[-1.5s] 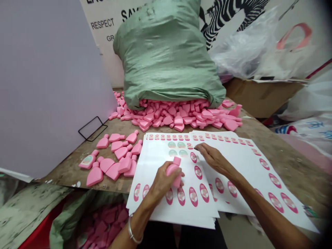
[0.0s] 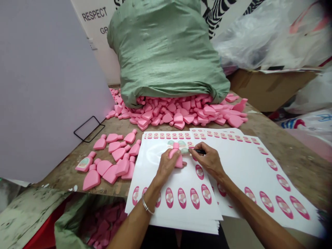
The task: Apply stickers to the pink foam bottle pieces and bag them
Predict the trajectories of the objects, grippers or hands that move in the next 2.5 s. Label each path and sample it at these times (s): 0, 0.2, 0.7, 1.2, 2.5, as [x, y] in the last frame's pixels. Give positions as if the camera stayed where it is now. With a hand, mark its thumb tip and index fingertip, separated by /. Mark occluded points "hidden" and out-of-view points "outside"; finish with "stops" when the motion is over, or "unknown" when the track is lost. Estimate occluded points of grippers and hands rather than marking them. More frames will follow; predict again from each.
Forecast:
pink foam bottle piece: [176, 156] [176, 156] [172, 168] [171, 168] [173, 170]
black tweezers: [199, 151] [210, 150] [194, 165] [190, 165] [193, 159]
pale green label sticker: [185, 151] [192, 148] [175, 167] stops
left hand: [182, 149]/[180, 152] [182, 149]/[180, 153] [163, 153]/[179, 160] [161, 154]/[178, 160] [169, 156]/[181, 162]
right hand: [191, 149]/[198, 152] [198, 146]/[204, 152] [181, 163]/[179, 160] [179, 163]/[177, 160] [187, 161]/[183, 153]

